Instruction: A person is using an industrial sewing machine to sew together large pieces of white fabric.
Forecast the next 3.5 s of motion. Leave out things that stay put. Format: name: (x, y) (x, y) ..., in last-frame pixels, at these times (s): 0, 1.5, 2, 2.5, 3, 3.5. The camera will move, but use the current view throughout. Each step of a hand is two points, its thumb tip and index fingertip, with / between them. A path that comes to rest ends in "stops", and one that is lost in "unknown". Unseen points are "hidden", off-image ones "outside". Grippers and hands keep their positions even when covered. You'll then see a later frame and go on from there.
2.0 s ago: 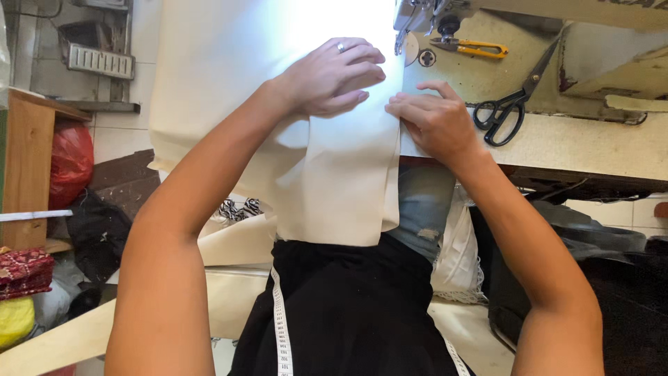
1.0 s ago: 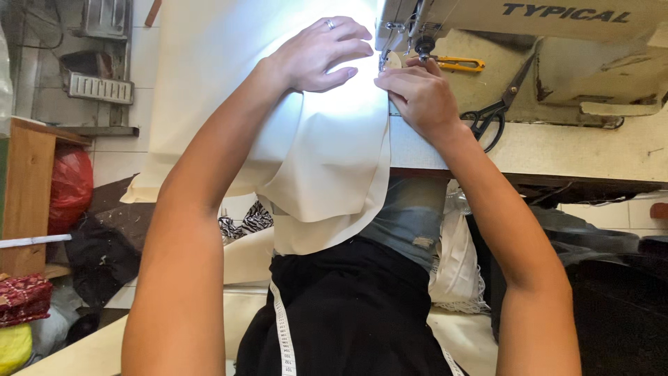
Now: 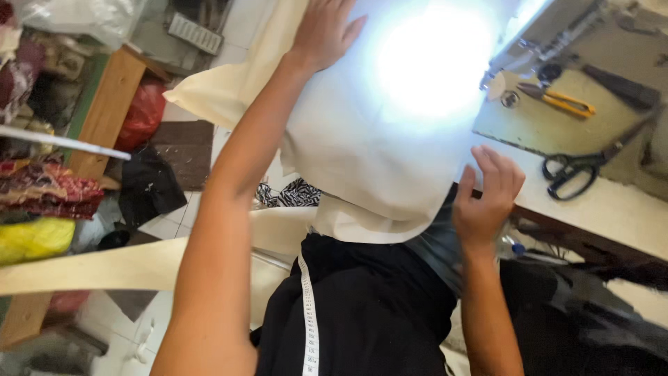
large white fabric panel: hidden (363, 127) (361, 124) (360, 101) (360, 90) (364, 85)
long white fabric strip: (355, 226) (387, 257) (388, 257) (385, 249) (347, 227) (347, 227)
right hand: (472, 170)/(472, 157) (426, 249)/(412, 241) (423, 241)/(414, 257) (454, 197)/(452, 182) (454, 183)/(446, 180) (457, 178)/(450, 175)

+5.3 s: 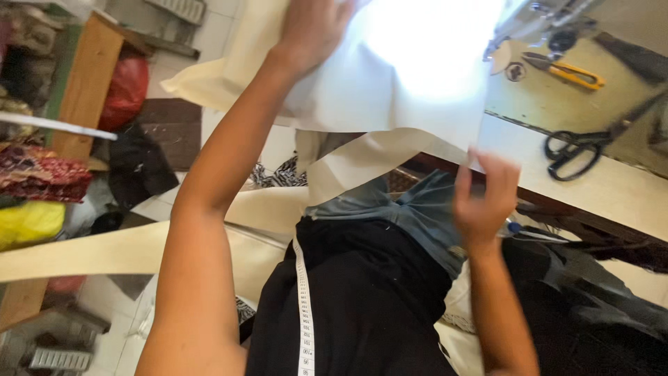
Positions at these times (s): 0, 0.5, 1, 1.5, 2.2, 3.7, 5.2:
large white fabric panel: hidden hidden (368, 59) (358, 61) (372, 57) (366, 52) (361, 42)
long white fabric strip: (355, 165) (350, 171) (395, 219) (379, 216) (377, 215) (374, 215) (371, 217)
right hand: (468, 163)/(473, 154) (377, 174)/(372, 178) (410, 224)/(408, 219) (446, 177)/(444, 178) (457, 168)/(464, 160) (450, 163)/(449, 169) (463, 158)/(457, 168)

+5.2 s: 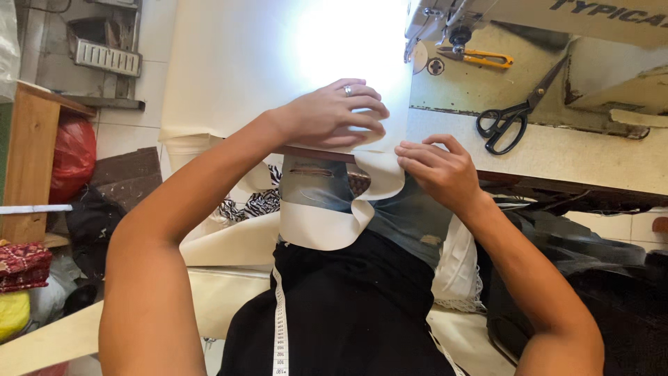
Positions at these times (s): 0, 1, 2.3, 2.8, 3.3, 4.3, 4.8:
large white fabric panel: (282, 68) (285, 60) hidden (280, 67) (285, 54) (284, 54) (273, 70)
right hand: (402, 154)/(399, 164) (610, 114)/(606, 115) (463, 129)/(467, 125) unknown

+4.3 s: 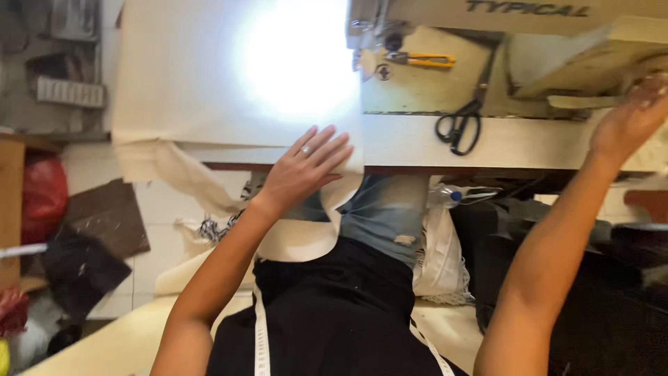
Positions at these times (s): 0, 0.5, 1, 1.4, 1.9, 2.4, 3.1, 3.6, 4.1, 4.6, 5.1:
large white fabric panel: (240, 71) (231, 89) stops
long white fabric strip: (311, 240) (319, 237) (331, 232) (331, 224) (338, 218) (340, 213) (340, 212) (338, 212) (334, 213) (331, 211) (351, 212)
black tailor scissors: (471, 110) (471, 110) (471, 110) (479, 105) (481, 100) (472, 144) (404, 133) (406, 137) (386, 138) (366, 138) (376, 139)
left hand: (343, 174)/(354, 146) (334, 164)/(354, 162) (338, 173)/(344, 173) (339, 186)/(344, 187) (343, 185)/(348, 190) (341, 185)/(347, 190) (340, 186)/(349, 191) (336, 186)/(346, 188) (334, 185)/(345, 189) (332, 187)/(340, 200) (363, 229)/(353, 216)
right hand: (657, 82)/(659, 74) (487, 123)/(499, 113) (473, 134)/(500, 107) (469, 138)/(497, 119) (488, 144)/(501, 109) (485, 173)/(464, 156) (430, 160)/(419, 157) (433, 168)/(423, 157) (414, 165)/(407, 158) (392, 166)/(387, 160) (411, 173)/(391, 142)

